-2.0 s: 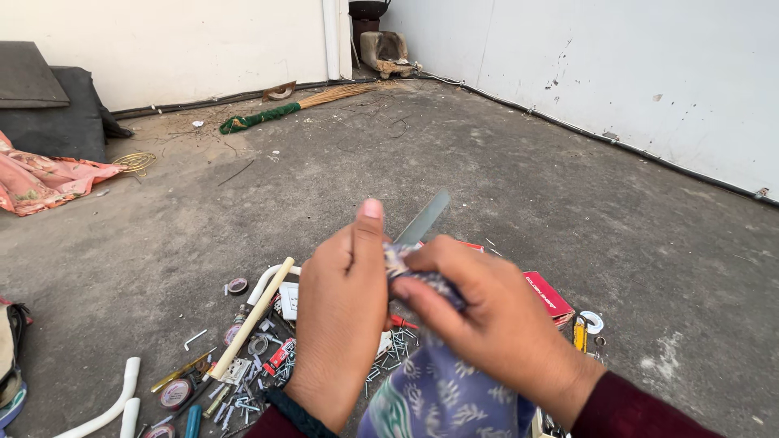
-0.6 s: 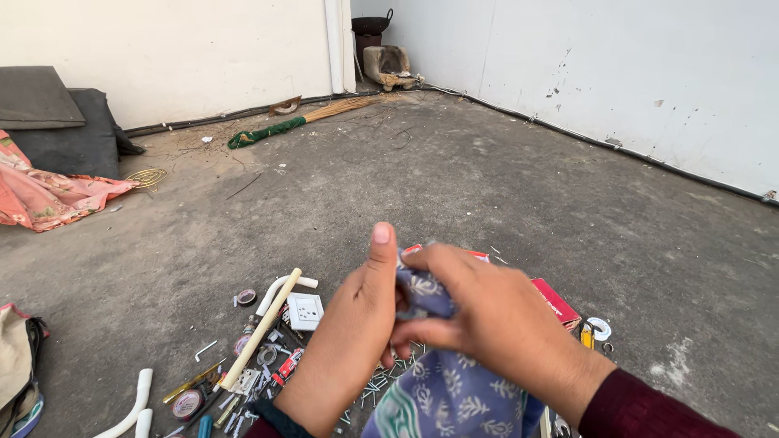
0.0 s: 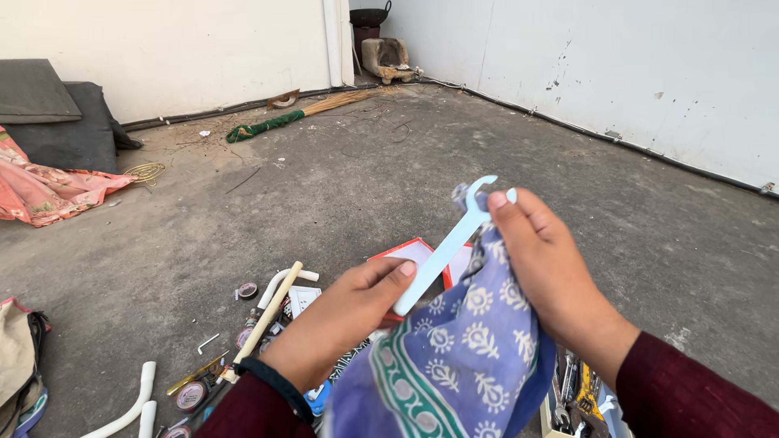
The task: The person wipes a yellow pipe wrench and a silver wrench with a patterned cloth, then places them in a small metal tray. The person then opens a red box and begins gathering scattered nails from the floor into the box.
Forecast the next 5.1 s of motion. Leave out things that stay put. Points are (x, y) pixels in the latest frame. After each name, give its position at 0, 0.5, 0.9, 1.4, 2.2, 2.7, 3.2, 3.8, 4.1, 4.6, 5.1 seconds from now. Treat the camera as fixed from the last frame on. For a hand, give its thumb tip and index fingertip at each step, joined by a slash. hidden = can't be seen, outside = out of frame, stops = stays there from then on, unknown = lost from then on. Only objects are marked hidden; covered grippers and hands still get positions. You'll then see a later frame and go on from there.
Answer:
flat silver wrench: (444, 253) (431, 205) (439, 191) (451, 223) (442, 224) (423, 235) (457, 209) (441, 225) (456, 215) (452, 235) (453, 236)
purple patterned cloth: (456, 347) (490, 319) (468, 345) (487, 330) (471, 340) (467, 351) (464, 350) (474, 336) (487, 353) (484, 344) (480, 341)
left hand: (408, 271)/(418, 273) (377, 233)/(396, 231) (387, 223)/(409, 223) (432, 238)/(435, 243) (418, 227)/(436, 242) (399, 230)/(425, 241) (402, 233)/(426, 248) (419, 238)/(436, 246) (432, 247)/(442, 249) (440, 251)/(442, 251) (419, 243)/(436, 258)
right hand: (497, 203)/(476, 217) (520, 186)/(529, 185) (458, 232)/(466, 216) (468, 219)/(475, 209) (459, 223)/(472, 204) (437, 251)/(448, 232) (428, 264)/(442, 236) (448, 241)/(470, 212) (443, 257)/(461, 219) (457, 244)/(480, 207) (461, 241)/(487, 210)

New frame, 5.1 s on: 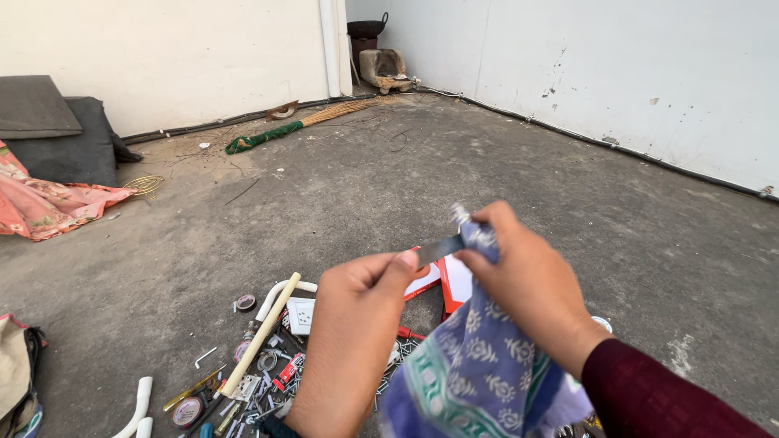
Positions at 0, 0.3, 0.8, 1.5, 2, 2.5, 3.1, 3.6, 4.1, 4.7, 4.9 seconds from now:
flat silver wrench: (446, 247) (434, 247) (433, 244) (441, 241) (447, 240) (417, 214) (398, 264) (380, 208) (406, 232) (368, 298) (369, 277)
purple patterned cloth: (475, 353) (485, 358) (463, 349) (465, 365) (456, 350) (525, 276) (477, 340) (366, 319) (373, 352) (400, 356) (398, 330)
left hand: (411, 255)/(429, 269) (415, 251)/(434, 258) (410, 254)/(430, 256) (412, 251)/(419, 276) (403, 270)/(423, 265) (383, 268)/(409, 258) (356, 296)/(364, 284) (348, 290)/(366, 276) (348, 307)/(358, 274) (366, 288)/(380, 307) (350, 268)/(366, 295)
right hand: (455, 252)/(480, 221) (443, 257)/(460, 224) (444, 246)/(468, 213) (426, 268)/(430, 240) (487, 196)/(477, 208) (403, 298)/(388, 255) (465, 237)/(461, 200) (392, 312)/(331, 270) (380, 333)/(345, 272) (394, 322)/(386, 257) (413, 295)/(405, 237)

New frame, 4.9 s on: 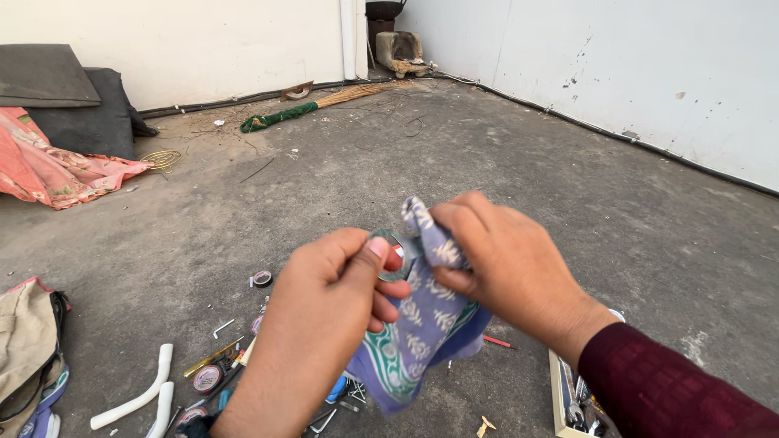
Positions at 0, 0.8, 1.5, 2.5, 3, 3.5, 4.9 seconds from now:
flat silver wrench: (402, 253) (361, 248) (330, 245) (389, 254) (547, 311) (616, 366) (582, 382)
purple patterned cloth: (420, 310) (418, 296) (411, 321) (397, 365) stops
small tray of wrenches: (577, 404) (577, 404) (577, 404) (577, 404) (577, 404) (577, 404) (628, 366)
left hand: (384, 244)/(398, 272) (334, 227)/(361, 251) (278, 240)/(306, 263) (315, 223)/(343, 248) (494, 261)/(502, 275) (545, 304)/(551, 307) (578, 386)/(554, 378)
right hand: (441, 274)/(436, 216) (411, 276)/(364, 232) (404, 277)/(398, 226) (466, 281)/(450, 279) (603, 325)/(606, 329) (641, 381)/(644, 394) (637, 397)/(642, 414)

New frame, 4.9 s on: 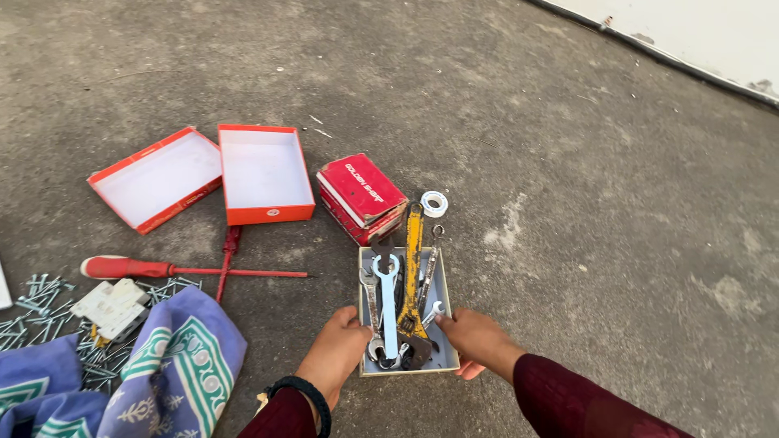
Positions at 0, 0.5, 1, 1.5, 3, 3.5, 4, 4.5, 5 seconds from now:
flat silver wrench: (388, 307) (392, 302) (473, 276) (492, 266) stops
purple patterned cloth: (140, 377) (140, 377) (140, 377) (140, 377) (140, 377) (22, 428) outside (303, 309) (347, 349)
small tray of wrenches: (405, 311) (413, 307) (490, 285) (502, 278) stops
left hand: (368, 328)/(352, 316) (383, 325)/(369, 315) (426, 283)/(407, 279) (426, 269)/(410, 270) (128, 397)/(88, 327) (56, 428)/(67, 403) outside/(17, 298) (99, 389)/(121, 320) (112, 359)/(120, 296)
right hand: (440, 315)/(450, 327) (454, 312)/(454, 327) (529, 301)/(527, 315) (467, 312)/(449, 274) (195, 356)/(194, 320) (177, 383)/(186, 342) outside (337, 327)/(273, 278) (345, 309)/(345, 275)

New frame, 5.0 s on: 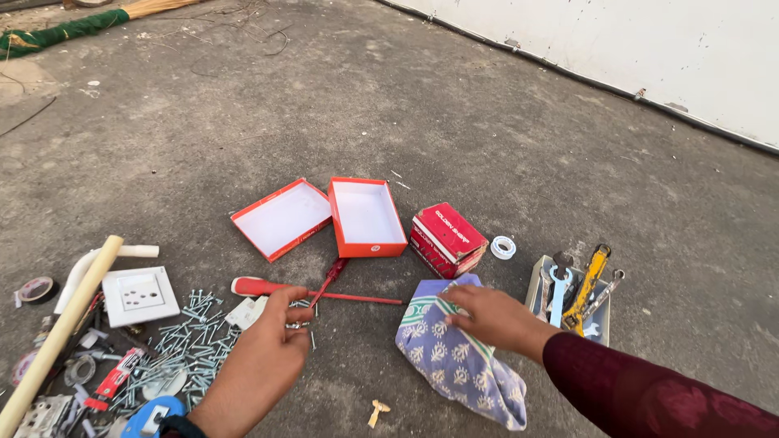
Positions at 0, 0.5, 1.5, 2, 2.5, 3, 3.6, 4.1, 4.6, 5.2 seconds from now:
flat silver wrench: (557, 298) (557, 298) (557, 298) (557, 298) (557, 298) (559, 292) (568, 285) (569, 283) (535, 292) (526, 297)
purple patterned cloth: (456, 353) (450, 333) stops
small tray of wrenches: (570, 304) (570, 304) (570, 304) (570, 304) (570, 304) (570, 304) (571, 305) (569, 305) (543, 316) (533, 323)
red cardboard box: (448, 240) (444, 239) (402, 235) (319, 328) (323, 342) stops
left hand: (306, 334)/(302, 290) (308, 313)/(298, 274) (300, 330)/(289, 294) (323, 363)/(302, 343) (318, 365)/(292, 332) (313, 353)/(282, 324) (314, 348)/(284, 325) (312, 350)/(283, 328) (310, 353)/(285, 329) (305, 351)/(283, 334)
right hand: (449, 322)/(442, 296) (448, 263)/(463, 222) (406, 268)/(430, 205) (316, 373)/(342, 296) (427, 322)/(426, 299) (543, 316)/(568, 327) (525, 309)/(551, 317) (531, 317)/(543, 324) (511, 339)/(517, 330) (480, 265)/(481, 257)

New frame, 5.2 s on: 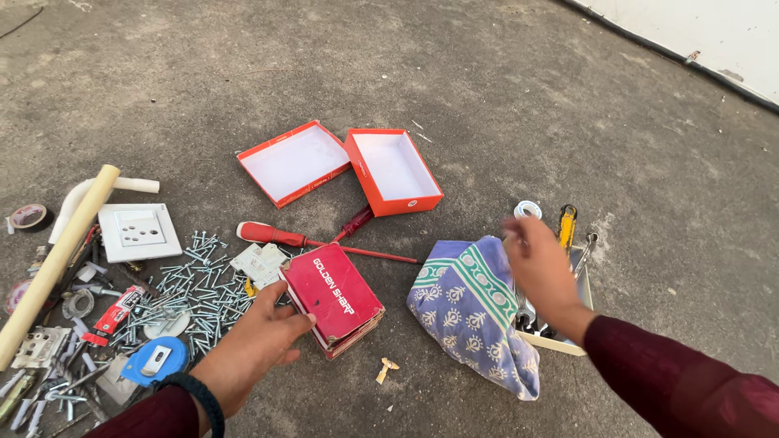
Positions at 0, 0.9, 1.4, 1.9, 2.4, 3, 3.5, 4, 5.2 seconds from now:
red cardboard box: (331, 298) (342, 296) (343, 304) (344, 298) (355, 296) (367, 288) (374, 283) (368, 283) (367, 283)
white circuit breaker: (259, 264) (259, 264) (259, 264) (259, 264) (259, 264) (259, 264) (282, 272) (179, 272) (171, 281)
dark red screwdriver: (351, 226) (351, 226) (351, 226) (351, 226) (351, 226) (351, 226) (351, 226) (351, 226) (102, 246)
left hand: (316, 312)/(292, 291) (320, 354)/(324, 315) (308, 356)/(315, 315) (305, 362)/(312, 323) (313, 351)/(323, 314) (251, 292)/(246, 255) (292, 293)/(282, 241) (179, 279)/(171, 248) (82, 317)/(63, 314)
right hand: (508, 236)/(509, 228) (394, 280)/(386, 276) (408, 301)/(399, 301) (414, 300)/(401, 311) (356, 325)/(354, 270) (361, 340)/(374, 329) (358, 335)/(373, 328) (351, 333)/(370, 332) (349, 330)/(364, 328)

